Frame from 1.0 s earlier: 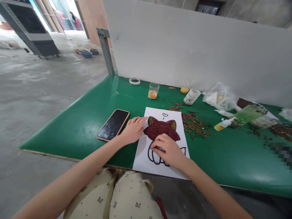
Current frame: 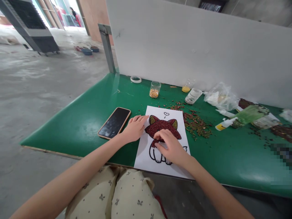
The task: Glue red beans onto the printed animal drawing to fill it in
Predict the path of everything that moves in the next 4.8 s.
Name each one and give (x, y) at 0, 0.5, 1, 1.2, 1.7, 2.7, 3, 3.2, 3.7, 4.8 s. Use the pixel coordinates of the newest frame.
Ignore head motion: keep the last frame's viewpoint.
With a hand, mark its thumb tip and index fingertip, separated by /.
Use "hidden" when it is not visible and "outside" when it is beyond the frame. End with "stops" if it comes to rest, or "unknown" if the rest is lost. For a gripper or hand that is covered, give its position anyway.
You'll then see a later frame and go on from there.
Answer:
left hand: (143, 125)/(149, 117) (143, 125)/(150, 117) (140, 129)/(145, 121) (141, 148)/(148, 139) (142, 152)/(153, 141) (143, 153)/(155, 141) (143, 152)/(155, 140) (142, 151)/(153, 141) (143, 147)/(156, 139) (151, 142)/(148, 147)
right hand: (157, 144)/(155, 142) (156, 145)/(153, 142) (176, 123)/(172, 124) (171, 141)/(165, 138) (164, 153)/(156, 147) (164, 152)/(156, 146) (166, 149)/(158, 142) (166, 146)/(158, 140) (174, 137)/(167, 131) (198, 111)/(197, 112)

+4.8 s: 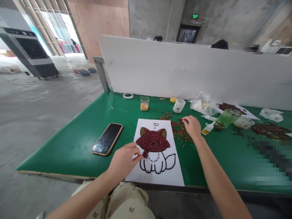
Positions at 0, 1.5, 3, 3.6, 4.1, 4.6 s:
left hand: (140, 153)/(139, 158) (135, 151)/(141, 146) (135, 154)/(142, 151) (134, 159)/(140, 160) (133, 161)/(142, 160) (140, 148)/(141, 152)
right hand: (184, 119)/(183, 121) (150, 158)/(149, 161) (150, 157)/(147, 160) (148, 156)/(146, 158) (151, 150)/(149, 153) (189, 118)/(185, 116)

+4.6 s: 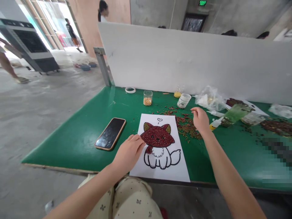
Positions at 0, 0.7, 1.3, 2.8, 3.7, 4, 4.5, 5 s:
left hand: (144, 143)/(145, 147) (144, 121)/(144, 125) (146, 127)/(146, 129) stops
right hand: (195, 112)/(190, 111) (185, 121)/(183, 118) (187, 117)/(186, 118) (186, 111)/(185, 112) (181, 115)/(181, 117) (181, 115)/(181, 117) (183, 111)/(182, 112) (173, 117)/(173, 117)

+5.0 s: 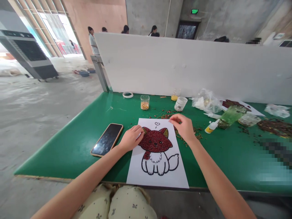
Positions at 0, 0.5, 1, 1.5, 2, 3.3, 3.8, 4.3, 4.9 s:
right hand: (170, 122)/(170, 122) (154, 157)/(151, 157) (156, 156)/(151, 155) (156, 155)/(151, 155) (156, 155)/(155, 156) (155, 157)/(152, 158) (155, 159)/(152, 161) stops

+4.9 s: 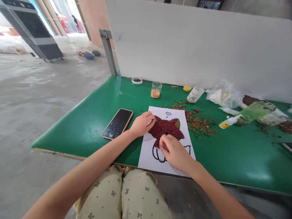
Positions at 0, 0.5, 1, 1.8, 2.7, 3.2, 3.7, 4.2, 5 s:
white glue bottle with yellow label: (228, 122) (228, 122) (228, 122) (228, 122) (231, 120) (213, 112) (180, 124) (171, 123) (171, 132)
left hand: (155, 120)/(154, 122) (155, 120)/(155, 122) (155, 120)/(155, 122) (155, 120)/(155, 122) (155, 120)/(155, 122) (152, 119)/(156, 113) (172, 129)/(179, 120) (175, 130)/(171, 124) (176, 137)/(172, 134)
right hand: (165, 147)/(163, 149) (166, 146)/(164, 147) (165, 147)/(163, 148) (186, 121)/(184, 121) (225, 117)/(246, 112) (213, 112)/(210, 111) (172, 128)/(176, 119) (167, 138)/(170, 116) (167, 138)/(162, 130)

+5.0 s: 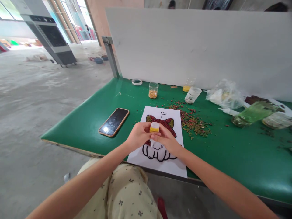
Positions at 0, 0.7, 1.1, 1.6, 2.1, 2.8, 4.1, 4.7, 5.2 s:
white glue bottle with yellow label: (154, 129) (151, 127) (145, 124) (141, 116) (142, 120) (147, 127) (151, 128) stops
clear cup of corn kernels: (153, 91) (152, 91) (163, 91) (262, 143) (265, 135) (265, 135) hidden hidden hidden
left hand: (162, 135)/(160, 132) (160, 129)/(157, 127) (154, 124)/(153, 122) (148, 116)/(148, 114) (150, 119)/(150, 116) (158, 133)/(153, 128) (159, 134)/(159, 128) (157, 133)/(161, 130) (156, 134)/(158, 132)
right hand: (152, 136)/(150, 128) (148, 89)/(158, 80) (163, 86)/(170, 81) (264, 135)/(277, 134) (289, 132)/(289, 126) (150, 136)/(144, 121) (149, 133)/(148, 122) stops

